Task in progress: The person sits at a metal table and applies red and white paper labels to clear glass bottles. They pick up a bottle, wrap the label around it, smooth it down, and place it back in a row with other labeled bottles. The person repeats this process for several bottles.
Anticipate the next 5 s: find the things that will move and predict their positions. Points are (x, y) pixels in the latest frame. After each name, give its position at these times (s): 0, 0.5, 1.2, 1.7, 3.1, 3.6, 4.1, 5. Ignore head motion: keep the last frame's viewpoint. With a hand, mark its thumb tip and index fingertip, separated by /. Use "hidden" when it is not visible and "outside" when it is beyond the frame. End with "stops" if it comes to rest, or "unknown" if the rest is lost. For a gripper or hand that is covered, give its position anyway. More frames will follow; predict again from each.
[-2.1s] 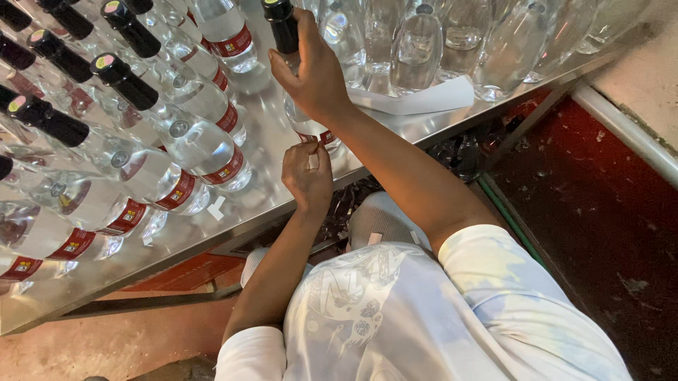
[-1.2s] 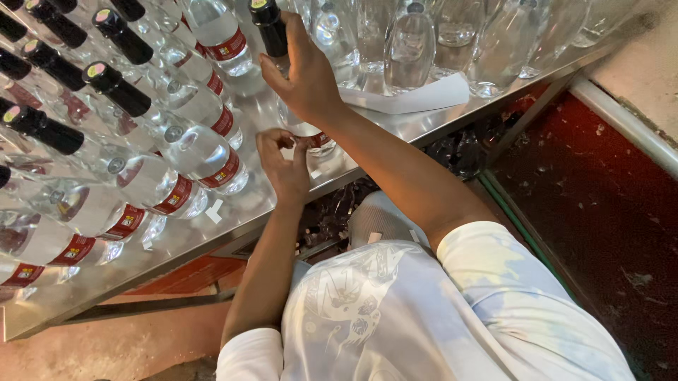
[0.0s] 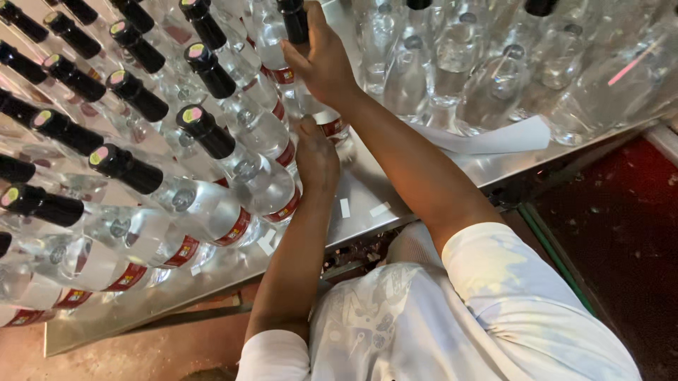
clear glass bottle with black cap: (316, 85) (305, 78) (289, 69) stops
clear glass bottle with black cap: (377, 44) (377, 44) (377, 44) (335, 80) (387, 149) stops
red and white paper label: hidden hidden (441, 164) (465, 161) hidden (325, 109) (371, 134) (400, 168)
left hand: (316, 130)/(319, 129) (338, 140)/(331, 142) (432, 49)/(379, 21) (381, 74)/(336, 52) (315, 151)/(310, 127) (301, 163)/(302, 140) (309, 145)/(337, 127) (367, 195)/(361, 195)

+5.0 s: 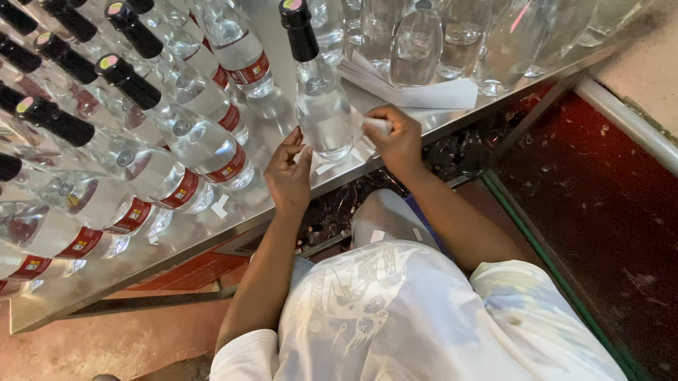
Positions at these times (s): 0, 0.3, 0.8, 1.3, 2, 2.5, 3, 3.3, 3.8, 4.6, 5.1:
red and white paper label: (339, 121) (333, 130) (329, 139) (329, 143) (328, 146) (328, 146) (328, 147) (329, 145) stops
left hand: (310, 148)/(305, 148) (304, 146)/(296, 134) (322, 148)/(296, 117) (327, 148)/(300, 118) (328, 148)/(301, 118) (328, 147)/(300, 117) (328, 148)/(300, 118) (328, 147)/(300, 118) (323, 145)/(297, 117) (316, 152)/(305, 139) (307, 146)/(301, 143)
right hand: (362, 125)/(366, 117) (358, 132)/(356, 126) (366, 124)/(357, 127) (358, 121)/(355, 117) (357, 134)/(358, 121) (346, 151)/(343, 143) (353, 145)/(351, 151) (358, 152)/(357, 157) (358, 99)/(362, 63) (277, 50)/(280, 29) (277, 49)/(281, 29)

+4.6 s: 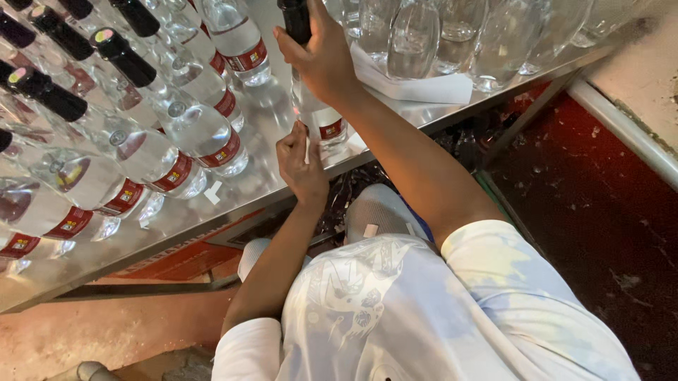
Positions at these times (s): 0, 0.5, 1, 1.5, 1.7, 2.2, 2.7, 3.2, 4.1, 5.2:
clear glass bottle with black cap: (311, 87) (314, 86) (315, 87) (315, 87) (315, 88) (315, 88) (314, 89) (308, 85) (234, 49) (232, 43)
clear glass bottle with black cap: (330, 12) (330, 12) (330, 12) (330, 12) (330, 12) (330, 12) (330, 12) (330, 12) (330, 12) outside
red and white paper label: (326, 131) (327, 131) (327, 132) (327, 131) (328, 132) (324, 133) (324, 132) (318, 129) (254, 88) hidden
left hand: (314, 140)/(303, 127) (305, 135)/(299, 131) (312, 139)/(306, 131) (317, 144)/(308, 140) (315, 143)/(312, 136) (317, 144)/(320, 138) (318, 146)/(322, 139) (307, 163)/(319, 135) (300, 134)/(309, 134) outside
right hand: (278, 32)/(282, 12) (278, 31)/(283, 11) (279, 34)/(285, 17) (279, 34)/(286, 22) (280, 34)/(289, 25) (279, 35)/(284, 17) (279, 37)/(282, 22) (271, 32)/(274, 12) (196, 14)/outside (384, 90)/(380, 82)

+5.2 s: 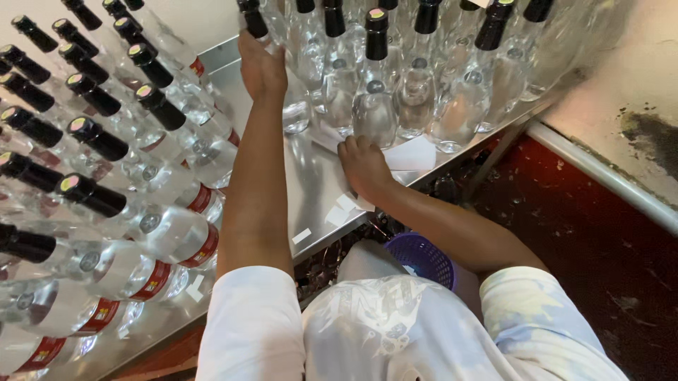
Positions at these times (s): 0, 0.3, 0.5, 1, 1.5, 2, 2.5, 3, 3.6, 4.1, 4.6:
clear glass bottle with black cap: (282, 79) (261, 102) (260, 127) (277, 173) (278, 173) (278, 173) (278, 170) (280, 171) (286, 171) stops
red and white paper label: hidden hidden hidden (342, 142) (286, 169) (278, 154) (284, 170) (306, 173) (304, 192) (302, 196) (298, 207)
left hand: (281, 47)/(259, 35) (259, 74)/(236, 67) (258, 100)/(231, 90) (290, 158)/(236, 139) (203, 196)/(213, 190) (229, 184)/(224, 186) (303, 209)/(260, 188) (301, 217)/(274, 173) (277, 224)/(277, 223) (276, 215)/(268, 203) (291, 208)/(264, 189)
right hand: (355, 160)/(350, 153) (355, 162)/(349, 156) (353, 165)/(349, 152) (349, 137)/(351, 141) (360, 145)/(360, 141) (323, 147)/(318, 132) (311, 166)/(292, 153) (349, 182)/(344, 160) (333, 184)/(337, 178) (328, 193)/(326, 187) (332, 188)/(327, 189)

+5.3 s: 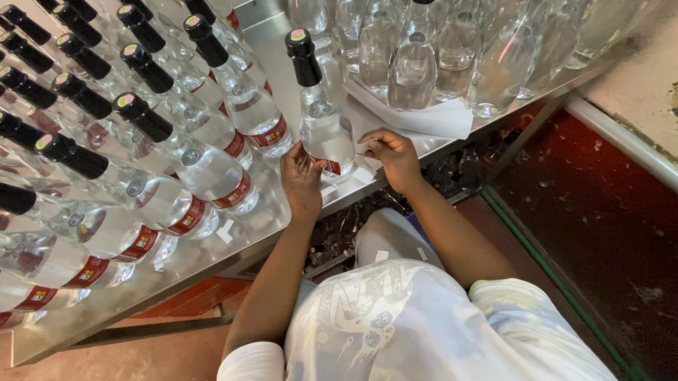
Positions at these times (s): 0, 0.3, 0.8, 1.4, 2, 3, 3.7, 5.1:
left hand: (327, 161)/(301, 142) (328, 162)/(303, 143) (329, 161)/(304, 143) (328, 160)/(303, 143) (327, 159)/(303, 143) (328, 159)/(300, 142) (320, 164)/(301, 153) (316, 173)/(316, 165)
right hand: (368, 140)/(362, 139) (365, 140)/(363, 135) (356, 142)/(369, 135) (347, 156)/(356, 141) (350, 159)/(349, 155) (369, 158)/(374, 154) (284, 91)/(287, 66) (283, 89)/(291, 71)

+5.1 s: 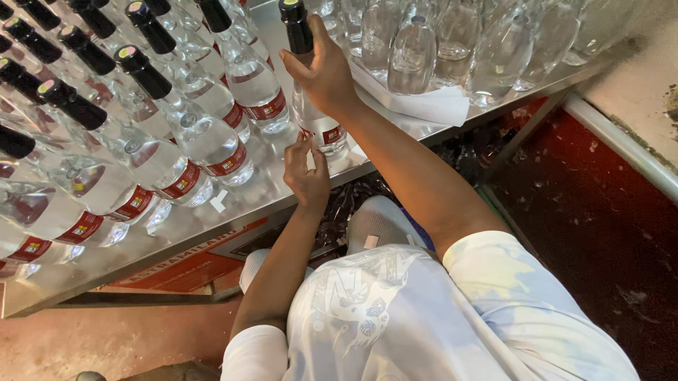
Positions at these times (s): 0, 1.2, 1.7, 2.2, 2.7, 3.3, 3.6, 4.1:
clear glass bottle with black cap: (315, 95) (314, 96) (314, 96) (313, 95) (277, 104) (251, 108) stops
red and white paper label: (327, 137) (326, 136) (326, 137) (327, 138) (298, 148) (275, 152) (275, 152) hidden
left hand: (311, 146)/(312, 137) (319, 143)/(319, 144) (323, 143)/(321, 144) (319, 137)/(310, 138) (315, 161)/(295, 160) (333, 144)/(324, 149) (333, 33)/(330, 42) outside
right hand: (281, 51)/(291, 35) (281, 51)/(292, 41) (281, 52)/(296, 44) (280, 50)/(290, 40) (239, 69)/(258, 51) (345, 92)/(356, 93) (384, 100)/(387, 103) (391, 110)/(384, 77)

